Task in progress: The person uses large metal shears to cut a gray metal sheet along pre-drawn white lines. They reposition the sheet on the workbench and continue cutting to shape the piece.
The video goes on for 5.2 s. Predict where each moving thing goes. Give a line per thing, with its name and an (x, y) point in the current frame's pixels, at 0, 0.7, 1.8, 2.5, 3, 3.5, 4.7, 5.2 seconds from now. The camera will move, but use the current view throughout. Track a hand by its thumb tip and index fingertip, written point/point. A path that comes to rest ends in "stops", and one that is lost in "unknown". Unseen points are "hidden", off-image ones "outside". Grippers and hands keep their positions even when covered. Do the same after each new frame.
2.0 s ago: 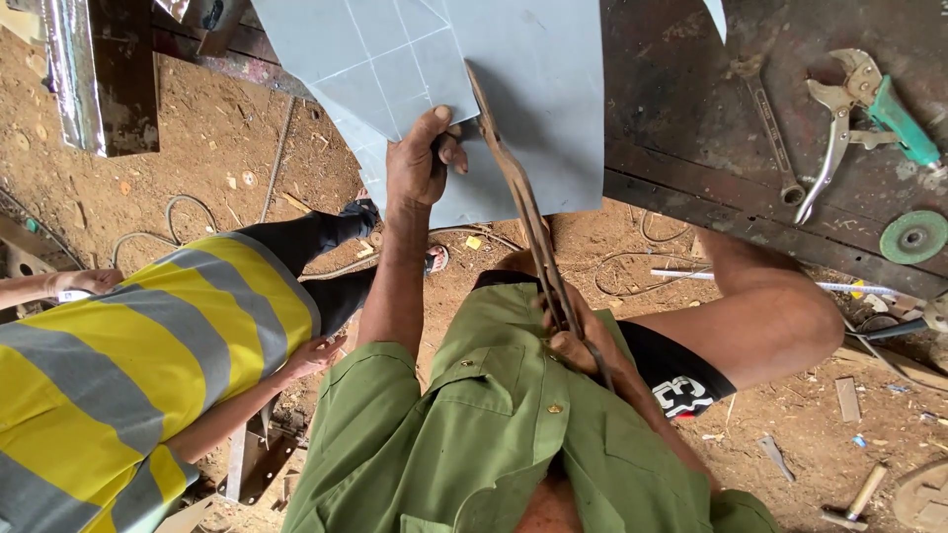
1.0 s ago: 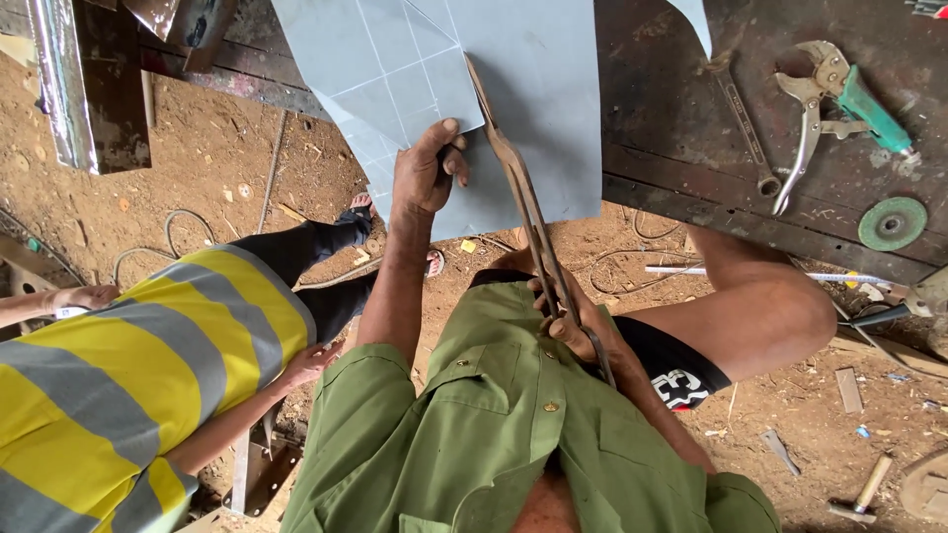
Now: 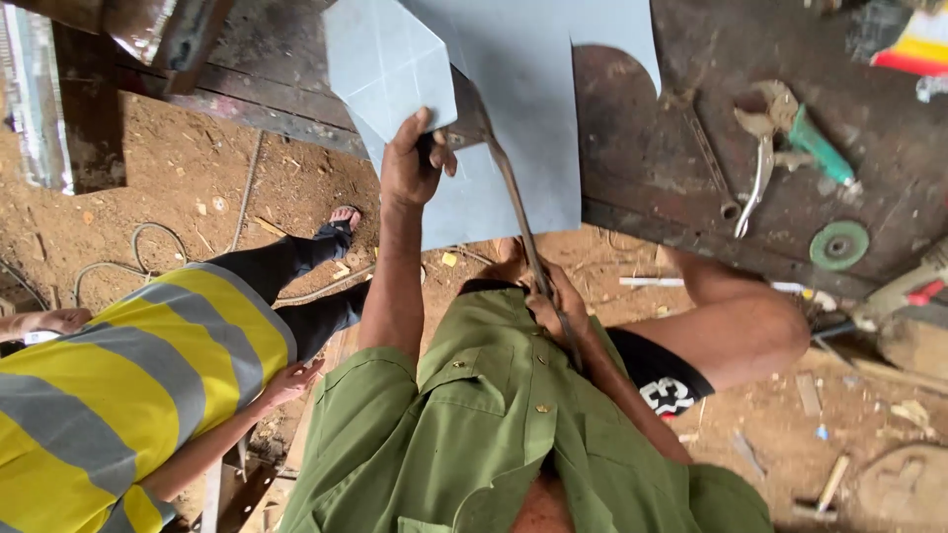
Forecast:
large long-handled metal shears: (518, 215) (648, 261) (609, 246) (539, 211) (583, 209) (568, 231) (569, 244) (567, 257)
gray polygonal metal piece with white lines: (387, 65) (333, 149) outside outside outside outside (483, 24) (507, 36)
left hand: (424, 110)/(436, 129) (387, 190)/(378, 184) (321, 75)/(350, 50) (320, 120)/(303, 73) (402, 110)/(407, 66) (425, 58)/(473, 1) (433, 69)/(498, 74) (466, 71)/(527, 68)
right hand: (530, 289)/(538, 253) (629, 333)/(638, 314) (596, 320)/(596, 303) (549, 273)/(548, 240) (604, 332)/(581, 300) (574, 365)/(578, 312) (565, 384)/(577, 316) (567, 396)/(573, 317)

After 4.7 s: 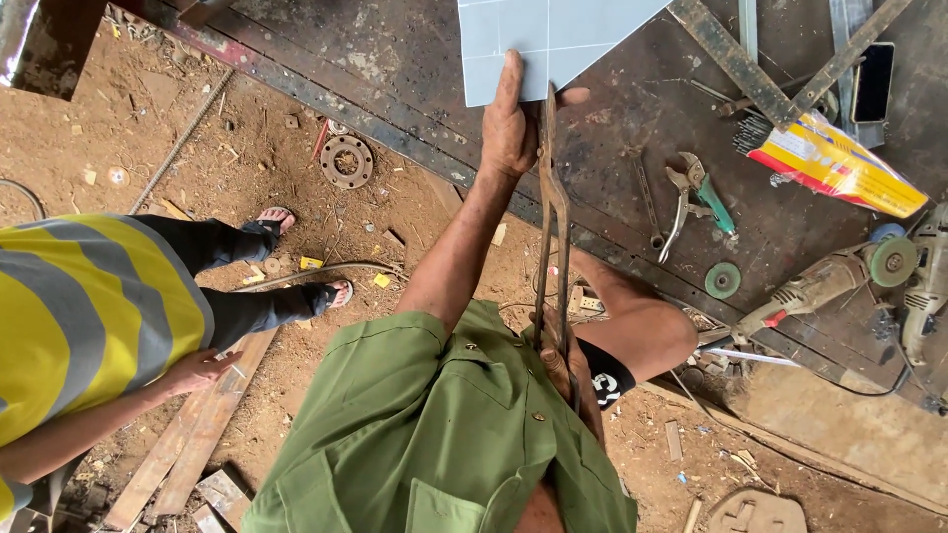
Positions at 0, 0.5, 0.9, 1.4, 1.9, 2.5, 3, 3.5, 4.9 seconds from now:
gray polygonal metal piece with white lines: (551, 37) (556, 55) (548, 59) (536, 50) (538, 49) (527, 58) (532, 58) (548, 63) (579, 59)
left hand: (507, 56)/(545, 80) (524, 70)/(559, 85) (530, 74)/(554, 82) (523, 70)/(536, 70) (510, 83)/(514, 86) (511, 90)/(512, 86) (520, 94)/(527, 94) (537, 103)/(534, 89) (540, 120)/(540, 111)
right hand: (545, 351)/(547, 306) (553, 355)/(546, 304) (541, 347)/(542, 307) (525, 336)/(532, 322) (527, 345)/(527, 329) (540, 352)/(522, 324) (545, 358)/(535, 301) (542, 357)/(529, 311) (522, 343)/(530, 308)

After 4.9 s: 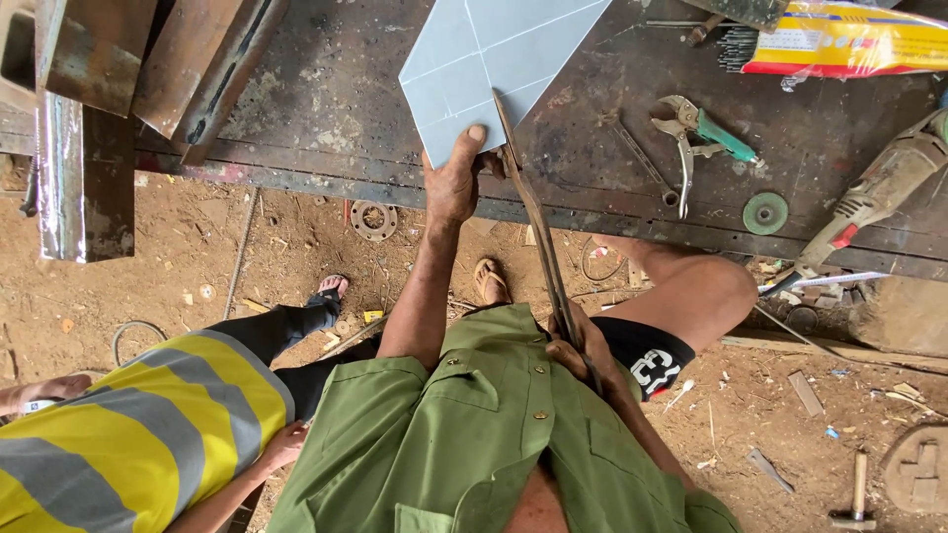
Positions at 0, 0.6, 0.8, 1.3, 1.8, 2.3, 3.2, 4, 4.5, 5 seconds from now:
gray polygonal metal piece with white lines: (496, 59) (521, 54) (527, 52) (532, 50) (525, 65) (514, 74) (529, 68) (462, 0) (466, 20) (488, 14)
left hand: (481, 131)/(483, 121) (495, 136)/(493, 120) (496, 138)/(499, 127) (503, 142)/(506, 135) (496, 149)/(501, 146) (486, 155)/(490, 154) (399, 92)/(404, 47) (418, 23)/(432, 9) (411, 28)/(422, 11) (433, 25)/(450, 15)
right hand: (549, 344)/(550, 306) (561, 350)/(565, 289) (556, 351)/(563, 290) (549, 341)/(552, 304) (553, 343)/(560, 288) (546, 344)/(555, 292) (550, 344)/(557, 318) (574, 370)/(559, 309) (570, 361)/(568, 303) (587, 374)/(583, 305)

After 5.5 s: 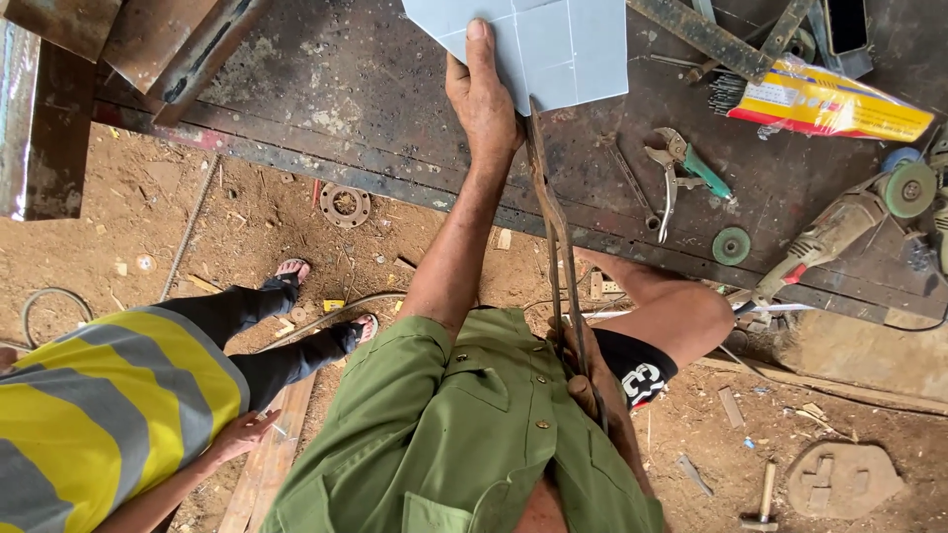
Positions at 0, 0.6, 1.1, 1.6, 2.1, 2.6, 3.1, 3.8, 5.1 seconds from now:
gray polygonal metal piece with white lines: (530, 40) (544, 47) (543, 41) (549, 39) (562, 37) (579, 42) (566, 44) (564, 44) (535, 49)
left hand: (475, 35)/(479, 15) (486, 30)/(491, 11) (491, 26)/(490, 3) (507, 30)/(507, 9) (531, 41)/(531, 24) (563, 68)/(568, 62) (552, 79)/(553, 92) (551, 92)/(540, 115) (535, 113)/(538, 111)
right hand: (580, 384)/(566, 312) (581, 374)/(563, 311) (545, 353)/(548, 324) (543, 352)/(551, 320) (544, 347)/(555, 316) (560, 362)/(558, 324) (565, 370)/(553, 325) (552, 369)/(555, 315) (538, 348)/(548, 305)

